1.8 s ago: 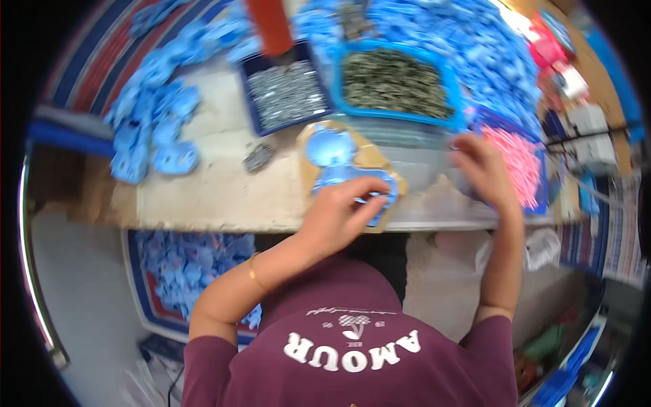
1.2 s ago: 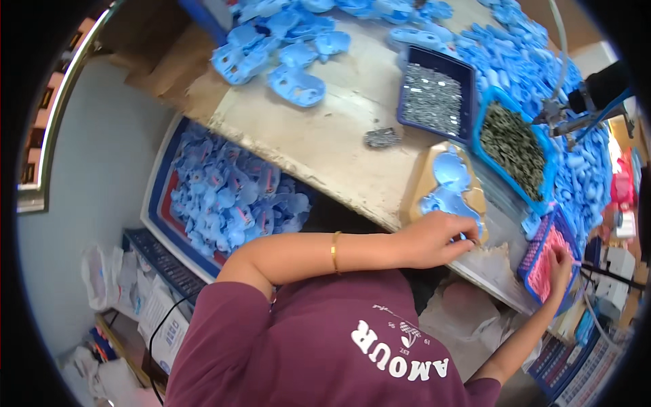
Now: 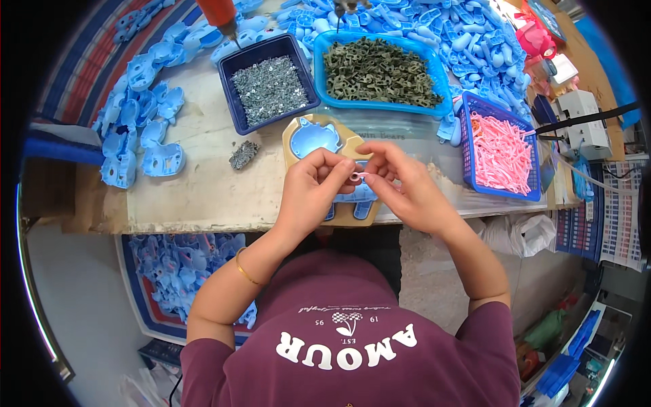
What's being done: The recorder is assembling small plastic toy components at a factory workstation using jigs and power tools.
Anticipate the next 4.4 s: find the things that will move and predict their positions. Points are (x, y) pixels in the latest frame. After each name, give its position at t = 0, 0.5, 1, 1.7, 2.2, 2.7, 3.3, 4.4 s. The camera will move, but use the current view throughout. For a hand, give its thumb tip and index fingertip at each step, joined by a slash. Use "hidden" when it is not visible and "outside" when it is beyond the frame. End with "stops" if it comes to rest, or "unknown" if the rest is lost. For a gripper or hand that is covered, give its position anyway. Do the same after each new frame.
orange electric screwdriver: (217, 12) (217, 12) (217, 12) (217, 12) (217, 12) (217, 12) outside (362, 47)
pink plastic lever: (362, 176) (357, 182) (329, 184) (339, 181) (343, 179) (353, 180) stops
left hand: (347, 162)/(350, 166) (344, 165)/(347, 170) (292, 161)/(294, 150) (320, 214)/(326, 185) (322, 212)/(324, 185) (313, 192)/(316, 172) (290, 100)/(291, 96) (348, 180)/(336, 167)
right hand: (366, 178)/(360, 152) (363, 186)/(364, 178) (330, 187)/(337, 180) (353, 185)/(349, 175) (364, 183)/(368, 179) (298, 134)/(315, 89) (277, 41)/(283, 6) (303, 114)/(305, 76)

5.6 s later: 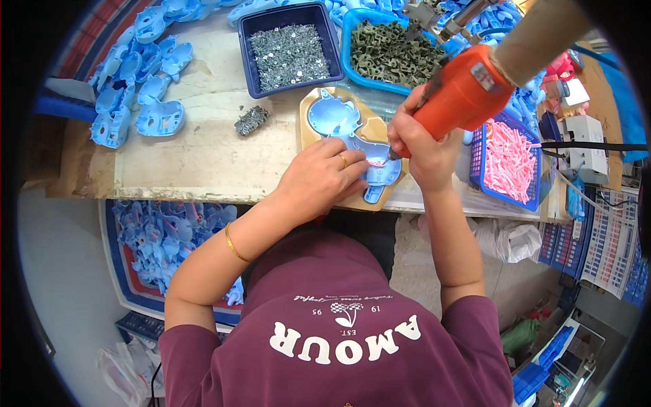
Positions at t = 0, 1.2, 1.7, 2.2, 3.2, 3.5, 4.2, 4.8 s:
orange electric screwdriver: (463, 94) hidden outside stops
black screwdriver with blue hose: hidden (474, 55) (478, 78) (456, 63) outside stops
blue toy body shell: (351, 142) (354, 147) (352, 147) (352, 146) (142, 251) hidden hidden hidden
left hand: (360, 184)/(362, 166) (361, 160)/(349, 133) (352, 168)/(346, 146) (341, 187)/(332, 145) (140, 257)/(127, 238) (189, 218)/(180, 185) (361, 232)/(366, 217) (375, 220)/(376, 209)

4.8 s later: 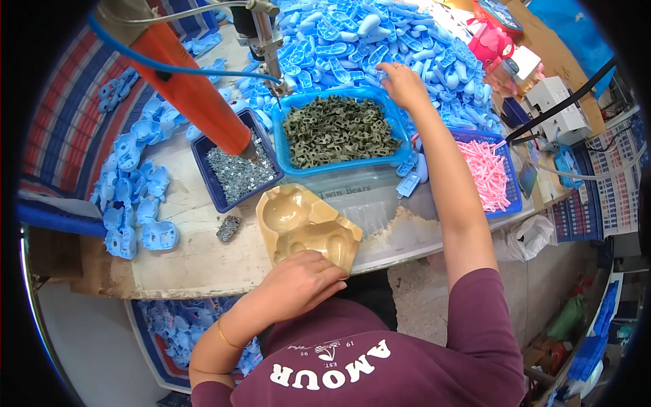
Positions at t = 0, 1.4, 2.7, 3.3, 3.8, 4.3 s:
blue toy body shell: (156, 227) (156, 227) (156, 227) (180, 230) (305, 231) (307, 228)
blue toy leg: (382, 73) (341, 253) (298, 260) (304, 268) stops
left hand: (341, 288)/(341, 278) (349, 268)/(339, 252) (300, 272)/(299, 262) (193, 255)/(193, 238) (324, 270)/(331, 251) (329, 260)/(319, 226)
right hand: (385, 81)/(378, 65) (418, 263)/(415, 249) (344, 245)/(337, 228) (341, 232)/(336, 223) (357, 220)/(353, 206) (349, 255)/(335, 223)

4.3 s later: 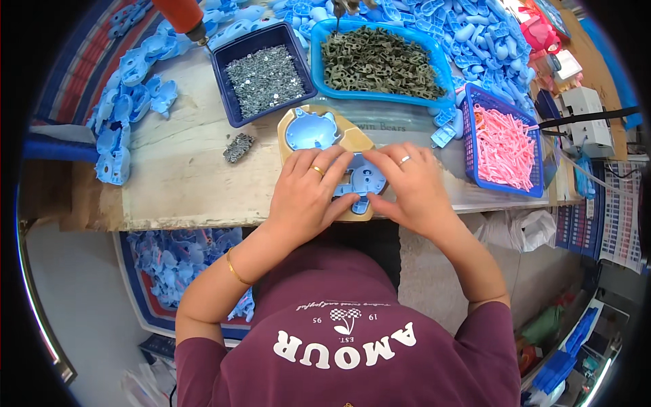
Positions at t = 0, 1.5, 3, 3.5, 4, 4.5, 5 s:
pink plastic lever: hidden hidden hidden (365, 160) (357, 168) (328, 177) (330, 173)
small dark metal clip: hidden (410, 74) (346, 166) hidden hidden hidden hidden
left hand: (352, 198)/(348, 156) (348, 200)/(349, 158) (346, 149)/(350, 146) (350, 146)/(354, 153) (340, 153)/(350, 158) (287, 143)/(293, 138) (319, 205)/(321, 182)
right hand: (374, 196)/(367, 156) (405, 64)/(401, 63) (501, 140)/(506, 142) (377, 163)/(376, 158) (368, 176)/(366, 164) (331, 180)/(335, 175) (341, 179)/(339, 172)

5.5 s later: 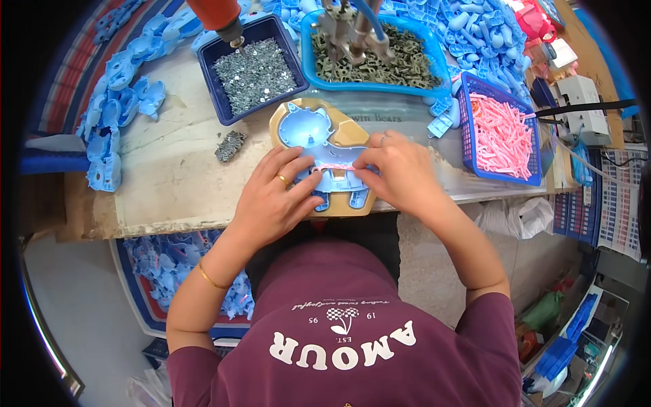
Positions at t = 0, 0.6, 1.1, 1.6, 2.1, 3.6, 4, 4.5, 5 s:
orange electric screwdriver: (217, 14) (171, 22) outside (359, 1) (388, 16) (454, 74) (420, 81) (410, 79) (191, 37)
left hand: (316, 200)/(317, 177) (245, 101)/(238, 95) (250, 93)/(248, 92) (312, 128)/(303, 120) (334, 146)/(324, 139) (368, 180)/(370, 159) (352, 185)/(344, 162) (352, 184)/(342, 163) (324, 199)/(330, 176)
right hand: (362, 172)/(366, 168) (127, 25)/outside (223, 3)/outside (236, 39)/(241, 17) (282, 61)/(282, 36) (367, 123)/(362, 86) (357, 119)/(359, 96) (345, 117)/(352, 85) unknown

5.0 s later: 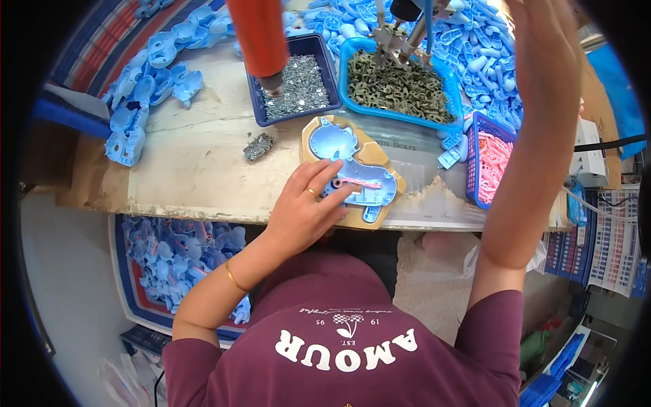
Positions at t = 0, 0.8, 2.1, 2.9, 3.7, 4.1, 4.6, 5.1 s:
black screwdriver with blue hose: (405, 25) (447, 77) (463, 76) (464, 70) (418, 29) stops
blue toy body shell: (349, 170) (353, 173) (354, 173) (349, 171) (346, 167) (182, 256) hidden hidden
blue toy leg: hidden hidden hidden hidden hidden hidden (426, 109) (381, 175)
left hand: (338, 210)/(348, 188) (345, 210)/(354, 186) (329, 176)/(335, 170) (309, 157)/(304, 152) (325, 212)/(335, 197) (170, 276)/(162, 257) (364, 198)/(384, 158) (375, 201)/(396, 188)

